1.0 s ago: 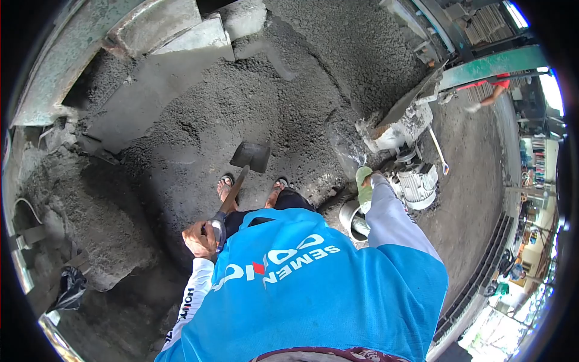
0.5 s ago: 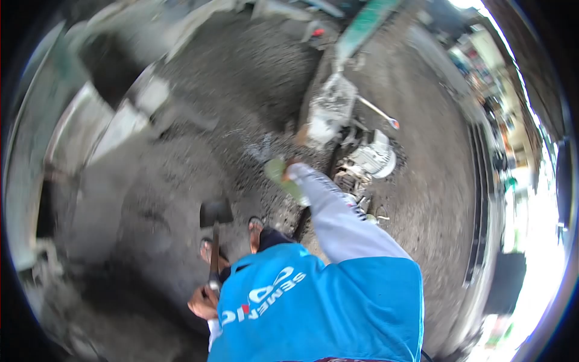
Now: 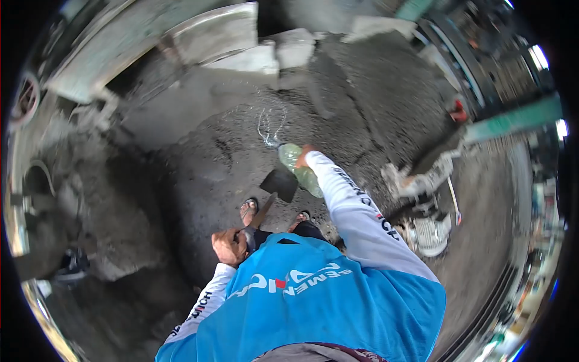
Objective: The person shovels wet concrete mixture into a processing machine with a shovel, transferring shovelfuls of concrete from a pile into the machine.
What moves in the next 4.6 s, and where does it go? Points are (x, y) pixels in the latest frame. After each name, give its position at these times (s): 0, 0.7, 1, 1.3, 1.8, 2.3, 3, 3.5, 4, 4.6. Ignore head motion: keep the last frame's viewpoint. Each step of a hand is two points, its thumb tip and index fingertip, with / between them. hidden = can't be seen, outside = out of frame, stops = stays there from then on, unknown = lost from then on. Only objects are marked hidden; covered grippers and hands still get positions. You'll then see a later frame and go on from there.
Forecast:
shovel with wooden shaft and blue grip: (265, 209) (226, 199) (225, 195) (230, 193) (232, 190) (272, 195) (306, 202) (322, 201) (290, 198) (360, 196)
green plastic water bottle: (300, 168) (289, 136) (296, 136) (267, 157) (359, 172) (359, 223) (389, 271) (384, 274) stops
left hand: (242, 235)/(239, 233) (212, 224)/(211, 221) (212, 218)/(210, 214) (209, 216)/(208, 212) (211, 204)/(209, 202) (241, 181)/(238, 179) (276, 158)/(272, 159) (321, 160)/(315, 155) (284, 174)/(288, 188) (371, 223)/(364, 219)
right hand: (298, 167)/(305, 152) (281, 131)/(290, 119) (289, 130)/(298, 117) (264, 152)/(272, 141) (355, 167)/(368, 162) (362, 220)/(372, 221) (389, 268)/(391, 277) (341, 219)/(355, 205) (312, 248)/(321, 240) (279, 325)/(277, 323)

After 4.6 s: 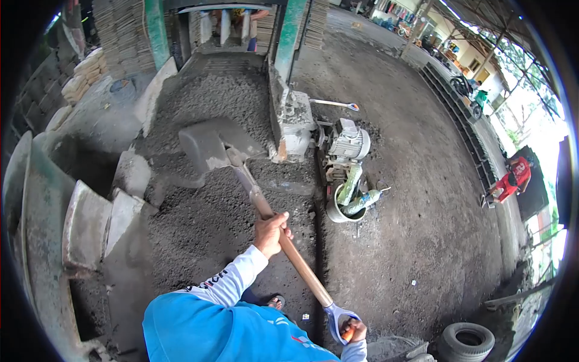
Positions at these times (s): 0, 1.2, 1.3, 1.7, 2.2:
shovel with wooden shaft and blue grip: (263, 208) (252, 198) (261, 206) (272, 241) (248, 173)
left hand: (285, 214)/(279, 218) (264, 182)/(258, 188) (278, 206)/(271, 212) (292, 251)/(286, 254) (258, 154)/(253, 157)
right hand: (352, 320)/(350, 321) (327, 318)/(326, 316) (329, 333)/(328, 331) outside (279, 292)/(277, 292)

